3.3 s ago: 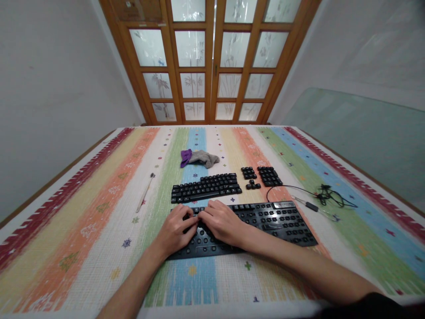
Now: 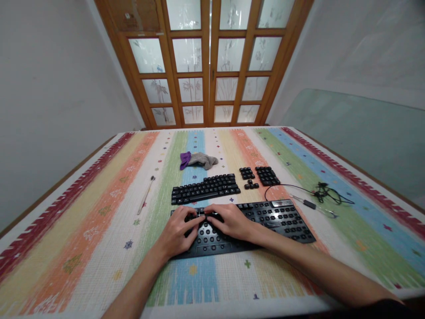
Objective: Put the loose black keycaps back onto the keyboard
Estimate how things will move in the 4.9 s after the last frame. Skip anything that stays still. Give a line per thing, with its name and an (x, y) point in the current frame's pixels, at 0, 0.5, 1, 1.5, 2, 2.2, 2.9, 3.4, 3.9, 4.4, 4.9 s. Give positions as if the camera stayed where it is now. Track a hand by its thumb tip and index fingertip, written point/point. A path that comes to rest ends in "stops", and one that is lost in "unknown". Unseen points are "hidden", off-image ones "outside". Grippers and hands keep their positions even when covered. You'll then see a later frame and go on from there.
black keycap: (206, 179) (206, 179) (206, 179) (206, 179) (206, 179) (206, 179) (206, 179) (205, 180) (206, 179) (209, 187) (215, 212)
left hand: (195, 223)/(207, 218) (196, 225)/(209, 218) (198, 225)/(206, 222) (198, 226)/(211, 218) (197, 227)/(208, 222) (197, 226)/(207, 221) (198, 227)/(209, 218) (198, 226)/(210, 217) (198, 226)/(208, 215) (198, 226)/(210, 216) (173, 205)/(181, 199)
right hand: (209, 220)/(203, 214) (210, 220)/(205, 218) (208, 230)/(200, 216) (206, 236)/(196, 218) (205, 233)/(200, 218) (204, 217)/(207, 217) (206, 178)/(206, 179) (205, 178)/(206, 180) (202, 179)/(203, 172) (210, 189)/(209, 189) (215, 215)/(214, 215)

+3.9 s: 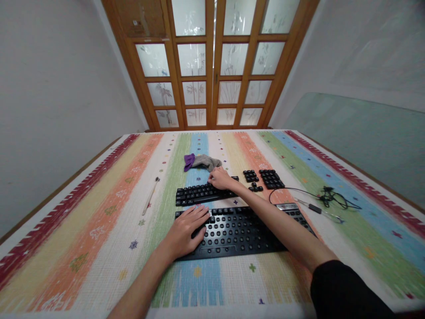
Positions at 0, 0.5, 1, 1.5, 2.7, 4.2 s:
black keycap: (210, 181) (214, 189) (220, 214) (220, 215) (213, 214) (212, 219)
left hand: (203, 228)/(212, 217) (203, 228)/(214, 218) (178, 206)/(187, 200) (188, 204)/(199, 198) (206, 221)/(220, 220) (206, 220)/(218, 217)
right hand: (206, 181)/(207, 174) (214, 191)/(214, 191) (219, 217)/(218, 217) (219, 218)/(219, 217) (217, 227)/(218, 219) (211, 180)/(211, 181)

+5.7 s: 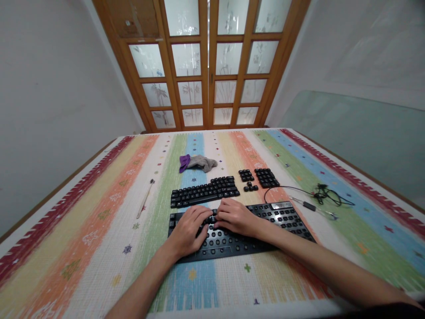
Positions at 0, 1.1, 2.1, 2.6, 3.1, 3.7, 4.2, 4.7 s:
left hand: (206, 225)/(215, 215) (207, 225)/(216, 218) (209, 227)/(219, 219) stops
right hand: (214, 226)/(219, 222) (215, 226)/(219, 225) (220, 219)/(218, 220) (218, 224)/(212, 206) (220, 222)/(211, 202) (219, 222)/(215, 205) (214, 179)/(214, 181) (213, 178)/(212, 180)

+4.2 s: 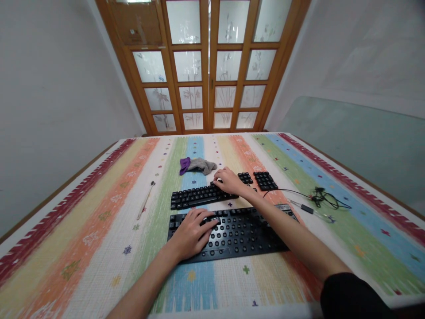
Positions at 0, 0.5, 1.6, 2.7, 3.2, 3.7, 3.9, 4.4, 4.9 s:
black keycap: (212, 183) (212, 182) (221, 207) (224, 216) (225, 215) (225, 216) hidden hidden hidden
left hand: (209, 230)/(219, 223) (209, 230)/(220, 223) (207, 232)/(221, 223) (215, 225)/(226, 223) (220, 226)/(227, 224) (219, 228)/(228, 224) (220, 228)/(228, 225) (221, 229)/(228, 225) (224, 231)/(231, 222)
right hand: (214, 181)/(214, 184) (213, 181)/(212, 182) (223, 208)/(223, 208) (225, 221)/(223, 221) (226, 221)/(225, 221) (227, 220)/(224, 224) (229, 218)/(225, 220) (222, 180)/(220, 182) (213, 182)/(214, 184)

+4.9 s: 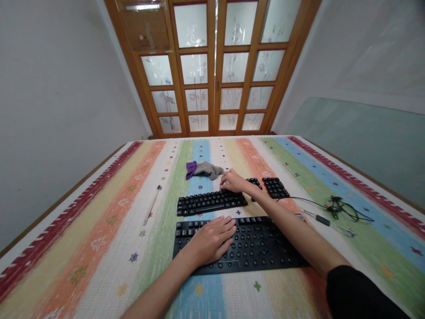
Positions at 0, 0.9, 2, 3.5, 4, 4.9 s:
black keycap: (222, 187) (235, 220) (235, 226) (238, 222) (237, 224) (239, 228)
left hand: (232, 241)/(240, 232) (229, 238)/(235, 217) (228, 237)/(236, 226) (223, 237)/(239, 230) (225, 239)/(241, 231) (227, 245)/(239, 240)
right hand: (220, 187)/(221, 190) (238, 221)/(237, 225) (240, 232)/(236, 231) (241, 227)/(235, 228) (240, 225)/(234, 227) (244, 220)/(240, 221)

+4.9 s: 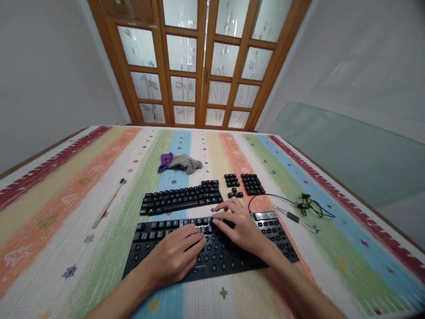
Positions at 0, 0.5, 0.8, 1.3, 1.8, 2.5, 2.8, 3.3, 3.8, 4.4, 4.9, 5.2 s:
black keycap: (203, 183) (203, 183) (204, 182) (202, 182) (217, 219) (217, 227) (216, 227) (217, 226) (218, 226) (217, 225) (217, 226) (216, 229)
left hand: (194, 250)/(208, 244) (198, 262)/(212, 255) (199, 261)/(210, 254) (201, 259)/(210, 253) (206, 254)/(215, 244) (213, 258)/(217, 239) (211, 261)/(219, 250) (216, 262)/(222, 240) (217, 262)/(222, 239) (218, 262)/(221, 239) (218, 261)/(221, 238) (216, 263)/(223, 247)
right hand: (216, 220)/(213, 222) (209, 183)/(207, 184) (204, 179)/(203, 183) (200, 179)/(202, 182) (217, 218)/(218, 220) (217, 231)/(214, 232) (221, 234)/(214, 228) (222, 234)/(214, 226) (224, 233)/(215, 229) (222, 235)/(213, 231) (220, 237)/(212, 232) (228, 225)/(220, 226)

